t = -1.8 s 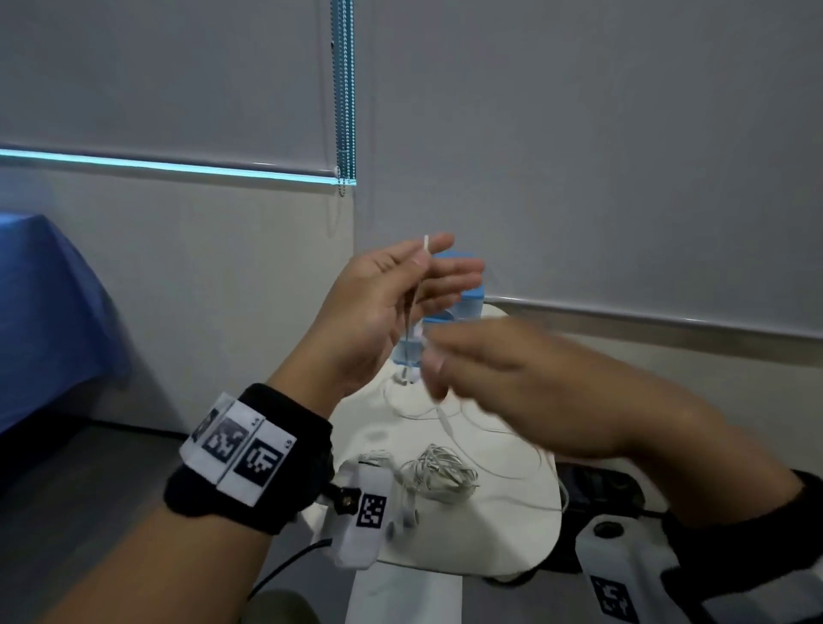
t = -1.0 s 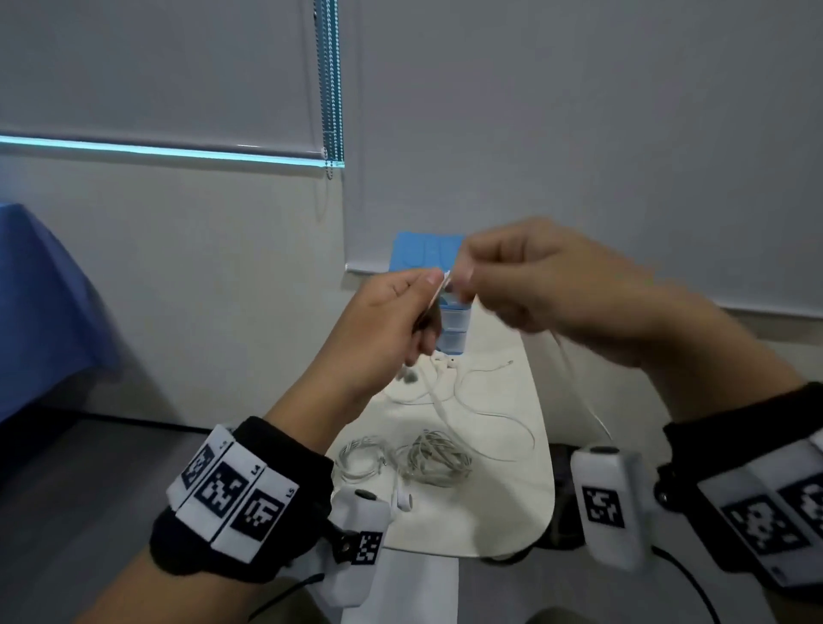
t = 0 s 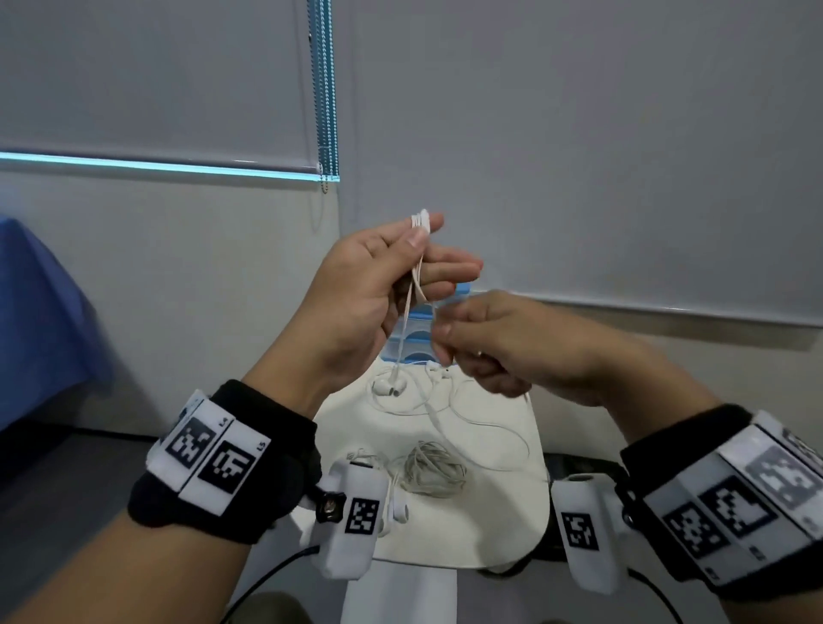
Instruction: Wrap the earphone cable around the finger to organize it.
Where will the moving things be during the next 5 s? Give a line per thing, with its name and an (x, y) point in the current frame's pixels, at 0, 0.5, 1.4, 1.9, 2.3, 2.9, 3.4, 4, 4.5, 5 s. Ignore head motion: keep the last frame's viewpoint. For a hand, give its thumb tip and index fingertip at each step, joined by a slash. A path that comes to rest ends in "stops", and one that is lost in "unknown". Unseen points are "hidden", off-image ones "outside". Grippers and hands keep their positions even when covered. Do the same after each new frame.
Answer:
white wired earphones: (418, 270) (441, 257) (425, 260) (402, 295) (413, 285) (446, 307) (452, 291) (446, 300) (440, 321) (432, 297)
left hand: (415, 236)/(442, 225) (433, 255)/(475, 259) (419, 249)/(460, 241) (417, 245)/(433, 282) (413, 241)/(424, 276) (446, 268)/(445, 276) (452, 248)/(449, 258) (439, 262)/(445, 277) (449, 281)/(441, 309) (442, 252)/(436, 278)
right hand: (440, 325)/(451, 359) (487, 261)/(496, 290) (461, 257)/(450, 276) (436, 273)/(445, 309) (429, 278)/(449, 306) (470, 268)/(477, 308) (456, 282)/(443, 278) (438, 312)/(423, 280) (487, 275)/(481, 284) (459, 290)/(457, 254)

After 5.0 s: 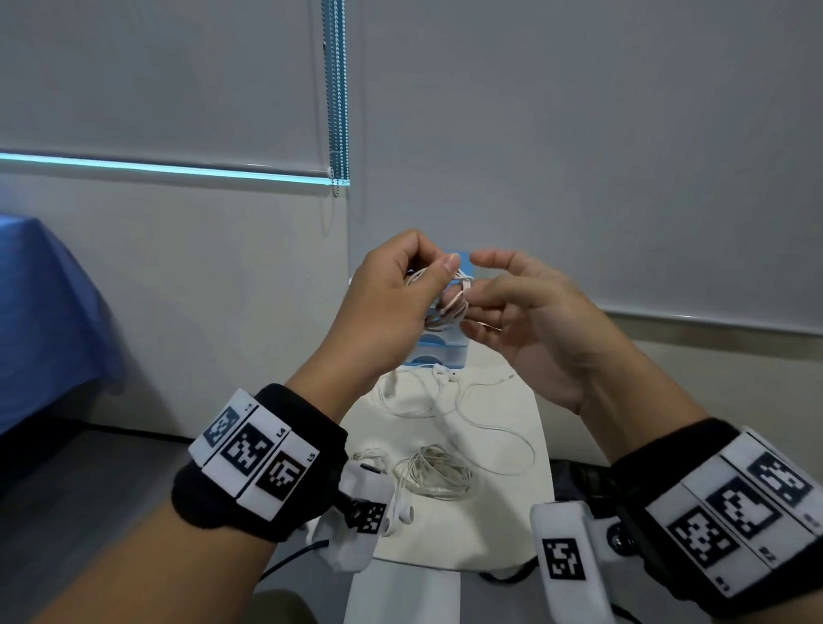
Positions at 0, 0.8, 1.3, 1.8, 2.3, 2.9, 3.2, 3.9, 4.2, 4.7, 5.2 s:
white wired earphones: (441, 300) (455, 317) (440, 300) (429, 285) (413, 306) (381, 317) (364, 344) (353, 371) (353, 388) (340, 417) (340, 411)
white earphones with inline remote: (459, 409) (459, 409) (459, 409) (459, 409) (459, 409) (459, 409) (459, 409) (459, 409) (459, 409) (459, 409) (432, 393)
left hand: (451, 256)/(444, 281) (465, 272)/(459, 304) (450, 258)/(447, 275) (426, 266)/(433, 262) (444, 293)/(425, 277) (382, 338)/(386, 330) (362, 339)/(366, 340) (361, 358)/(361, 353) (358, 373)/(360, 361) (350, 406)/(360, 398) (361, 397)/(364, 389)
right hand: (468, 293)/(466, 257) (490, 290)/(488, 294) (456, 290)/(479, 268) (448, 317)/(468, 277) (435, 334)/(452, 290) (415, 336)/(423, 319) (386, 365)/(397, 362) (390, 369)/(392, 375) (386, 394)/(388, 395) (385, 410)/(394, 412) (458, 396)/(475, 401)

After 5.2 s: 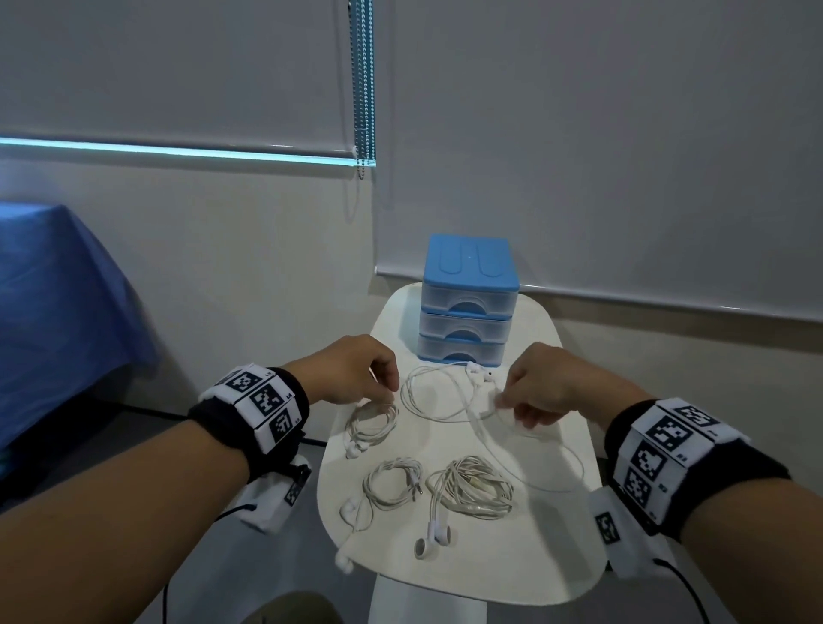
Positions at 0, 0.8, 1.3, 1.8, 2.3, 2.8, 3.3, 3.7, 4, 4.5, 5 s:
white earphones with inline remote: (469, 400) (518, 306) (534, 225) (517, 184) (518, 177) (531, 212) (505, 307) (503, 384) (508, 378) (500, 379) (512, 343)
left hand: (390, 399)/(393, 391) (497, 282)/(491, 306) (489, 124)/(492, 143) outside outside (429, 54)/(483, 52) (486, 177)/(519, 197) (509, 257)/(535, 288) (499, 276)/(524, 303) (489, 306)/(490, 320) (475, 277)/(469, 281)
right hand: (496, 401)/(514, 407) (538, 258)/(546, 265) (737, 277)/(725, 299) outside outside (810, 163)/(790, 195) (687, 342)/(695, 338) (607, 402)/(567, 383) (519, 358)/(504, 341) (498, 363)/(493, 388) (553, 353)/(571, 380)

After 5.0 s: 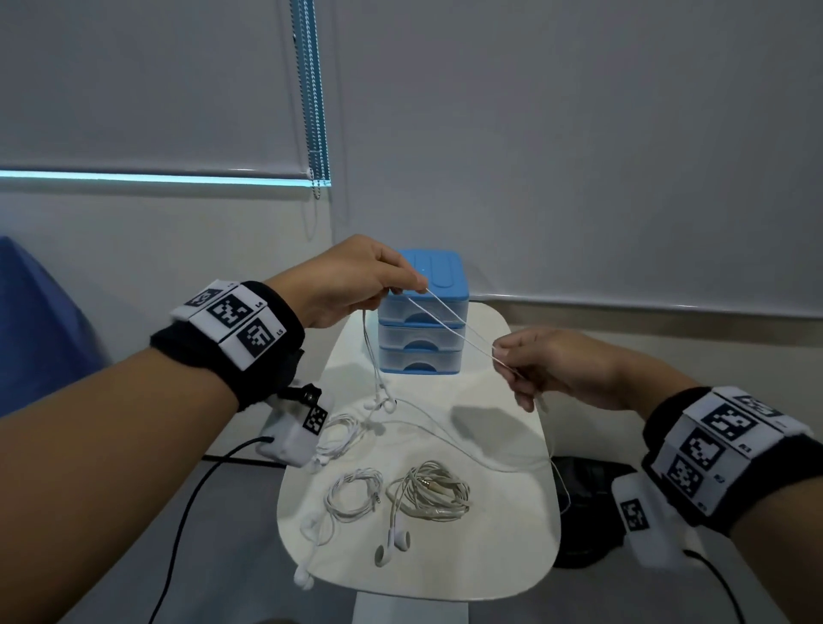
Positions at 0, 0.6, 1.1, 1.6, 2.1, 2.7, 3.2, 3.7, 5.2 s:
white earphones with inline remote: (444, 347) (487, 219) (481, 184) (524, 145) (471, 237) (479, 197) (501, 256) (438, 240) (408, 318)
left hand: (421, 288)/(417, 292) (424, 231)/(403, 265) (382, 148)/(384, 177) (426, 161)/(424, 195) (425, 149)/(431, 179) (389, 167)/(393, 201) (428, 274)/(426, 312) (347, 220)/(345, 237) (400, 267)/(427, 263)
right hand: (498, 356)/(514, 379) (647, 173)/(641, 211) (622, 209)/(646, 245) (762, 59)/(759, 121) (554, 197)/(554, 234) (510, 198)/(521, 212) (652, 184)/(672, 218) (563, 277)/(596, 311) (430, 332)/(434, 365)

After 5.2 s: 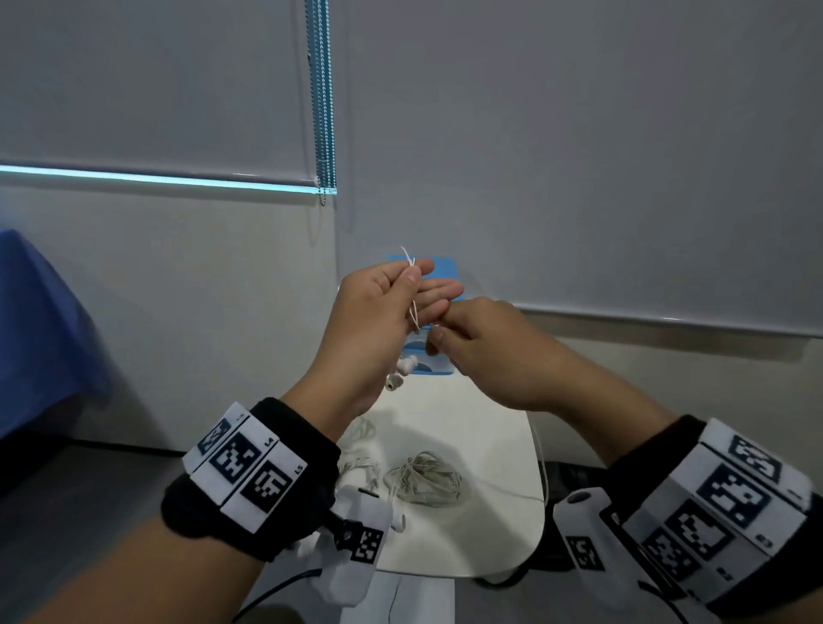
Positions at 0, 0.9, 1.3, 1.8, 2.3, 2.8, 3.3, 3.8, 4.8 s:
white earphones with inline remote: (413, 315) (420, 316) (404, 326) (423, 321) (398, 325) (419, 327) (407, 306) (408, 280) (403, 327)
left hand: (407, 269)/(431, 267) (426, 271)/(452, 301) (410, 274)/(431, 280) (426, 277)/(462, 313) (407, 273)/(433, 282) (426, 296)/(460, 330) (414, 264)/(438, 277) (406, 223)/(445, 232) (421, 269)/(438, 311)
right hand: (433, 329)/(435, 359) (452, 274)/(445, 306) (424, 354)/(434, 385) (459, 275)/(454, 295) (434, 323)/(429, 338) (441, 271)/(470, 287) (422, 354)/(436, 386) (447, 330)/(460, 360) (441, 271)/(449, 325)

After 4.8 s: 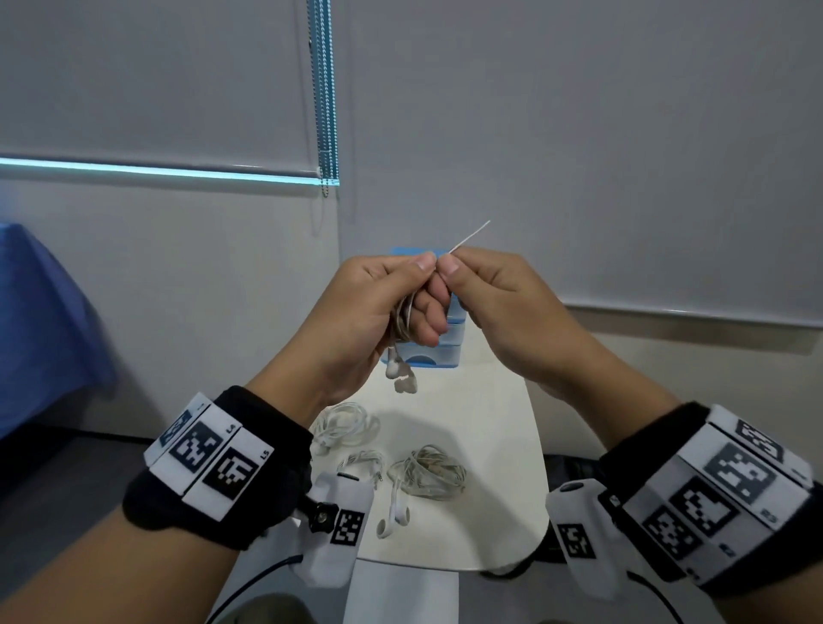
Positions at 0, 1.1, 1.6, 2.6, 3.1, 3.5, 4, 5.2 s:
white earphones with inline remote: (405, 319) (424, 328) (432, 330) (450, 327) (436, 323) (442, 335) (434, 328) (428, 328)
left hand: (424, 260)/(441, 303) (432, 281)/(428, 283) (435, 297)/(436, 296) (451, 294)/(457, 291) (435, 290)/(442, 289) (440, 306)/(444, 303) (431, 300)/(435, 301) (424, 300)/(426, 307)
right hand: (444, 262)/(452, 318) (450, 297)/(460, 323) (482, 321)/(469, 332) (498, 379)/(455, 359) (449, 378)/(431, 327) (433, 320)/(434, 322) (469, 310)/(454, 285) (482, 335)/(474, 318)

